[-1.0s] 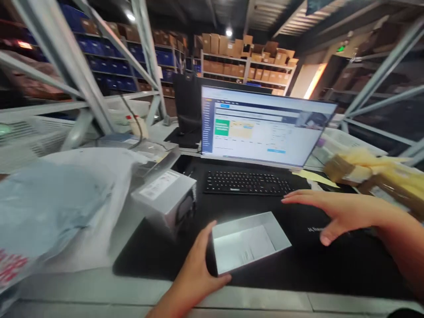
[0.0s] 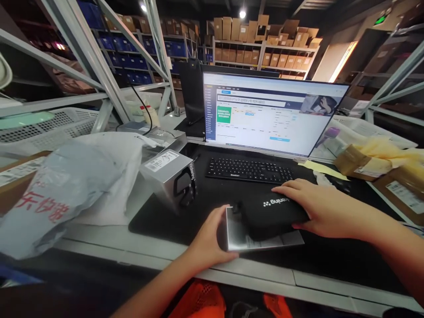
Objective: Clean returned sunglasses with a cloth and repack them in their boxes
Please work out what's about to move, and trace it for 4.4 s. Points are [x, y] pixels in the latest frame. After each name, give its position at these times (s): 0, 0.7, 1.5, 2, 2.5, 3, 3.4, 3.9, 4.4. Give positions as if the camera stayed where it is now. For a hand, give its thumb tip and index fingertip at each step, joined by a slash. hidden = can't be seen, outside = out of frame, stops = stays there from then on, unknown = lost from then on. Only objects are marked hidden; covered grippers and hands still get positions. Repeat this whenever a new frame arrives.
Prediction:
white inner box tray: [255, 237] [252, 220] [269, 219] [272, 216] [271, 216] [281, 216] hidden hidden hidden
black Wakening glasses case: [272, 215] [252, 219] [268, 216] [272, 213] [270, 214] [279, 208] hidden hidden hidden
silver box sleeve with sunglasses print: [170, 178] [170, 178] [164, 178] [202, 197] [202, 201] [212, 200] [236, 212] [242, 217] [243, 217]
left hand: [234, 255]/[228, 207] [231, 242]/[219, 199] [147, 178]/[135, 177] [184, 195]/[180, 198] [192, 202]/[184, 208] [204, 199]/[203, 202] [232, 214]/[220, 216] [220, 234]/[208, 221] [227, 228]/[227, 185]
right hand: [297, 223]/[273, 192] [275, 233]/[261, 216] [285, 233]/[296, 195] [287, 233]/[295, 200] [286, 238]/[290, 199] [302, 234]/[300, 191] [262, 256]/[278, 197] [292, 259]/[280, 195] [299, 217]/[292, 207]

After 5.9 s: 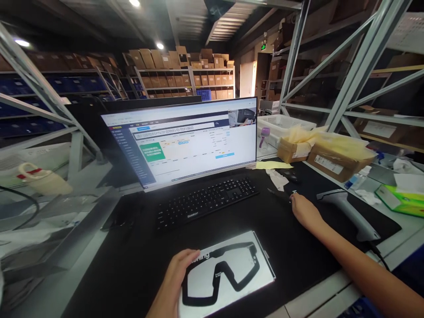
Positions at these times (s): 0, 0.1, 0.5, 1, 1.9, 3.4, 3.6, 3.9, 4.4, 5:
silver box sleeve with sunglasses print: hidden [224, 274] [224, 276] [220, 287] [212, 272] stops
black computer mouse: [290, 176] [290, 176] [290, 176] [290, 176] [287, 175] hidden [287, 176] [288, 176] [281, 179] [281, 179]
slim black utility knife: [281, 196] [280, 195] [267, 187] [264, 183] [263, 188] stops
right hand: [291, 199]/[288, 201] [282, 197]/[283, 199] [268, 189]/[271, 200] [268, 185]/[268, 186] [284, 176]/[284, 170] unknown

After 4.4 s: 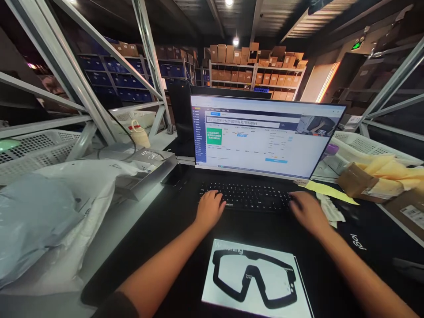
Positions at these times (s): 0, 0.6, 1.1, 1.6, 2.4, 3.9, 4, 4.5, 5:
left hand: [223, 202]/[223, 196] [224, 203]/[223, 196] [223, 203]/[223, 197] [226, 211]/[223, 197] [222, 203]/[224, 201] stops
right hand: [293, 203]/[290, 195] [234, 204]/[235, 200] [235, 201]/[233, 196] [252, 193]/[256, 184] [237, 201]/[235, 198] [230, 207]/[227, 202] [231, 205]/[228, 197] [233, 201]/[231, 198] [235, 205]/[234, 192]

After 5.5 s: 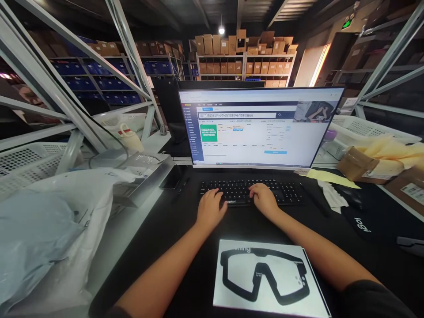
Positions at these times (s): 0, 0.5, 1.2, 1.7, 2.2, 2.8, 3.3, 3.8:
silver box sleeve with sunglasses print: [266, 277] [266, 277] [266, 277] [266, 277] [266, 277] [266, 277] [266, 277] [254, 253]
black computer mouse: [351, 198] [351, 198] [351, 198] [351, 198] [351, 198] [342, 191] [350, 197] hidden
left hand: [224, 201]/[223, 193] [220, 201]/[217, 193] [223, 202]/[223, 197] [225, 203]/[224, 196] [223, 203]/[224, 196] [223, 202]/[224, 196] [252, 212]/[255, 199] [296, 286]/[300, 264]
right hand: [257, 194]/[250, 198] [245, 198]/[237, 192] [233, 199]/[229, 191] [230, 200]/[227, 193] [241, 197]/[234, 185] [332, 189]/[333, 185] [342, 194]/[340, 188] unknown

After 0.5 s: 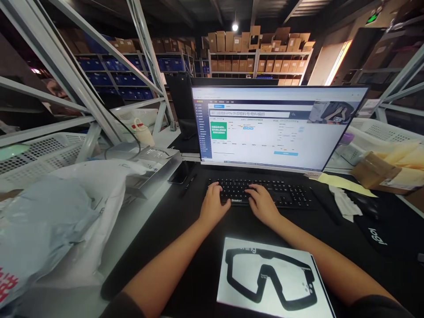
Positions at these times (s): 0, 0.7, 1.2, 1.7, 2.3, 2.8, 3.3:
silver box sleeve with sunglasses print: [272, 277] [272, 277] [272, 277] [272, 277] [272, 277] [272, 277] [259, 254]
black computer mouse: [368, 208] [368, 208] [368, 208] [368, 208] [358, 199] [365, 206] hidden
left hand: [227, 199]/[224, 191] [229, 200]/[230, 195] [231, 202]/[231, 194] [230, 201]/[230, 195] [230, 200]/[230, 194] [260, 212]/[263, 200] [302, 292]/[307, 270]
right hand: [252, 198]/[244, 191] [240, 198]/[236, 189] [236, 199]/[233, 192] [247, 197]/[241, 184] [345, 196]/[347, 192] [356, 202]/[354, 196] unknown

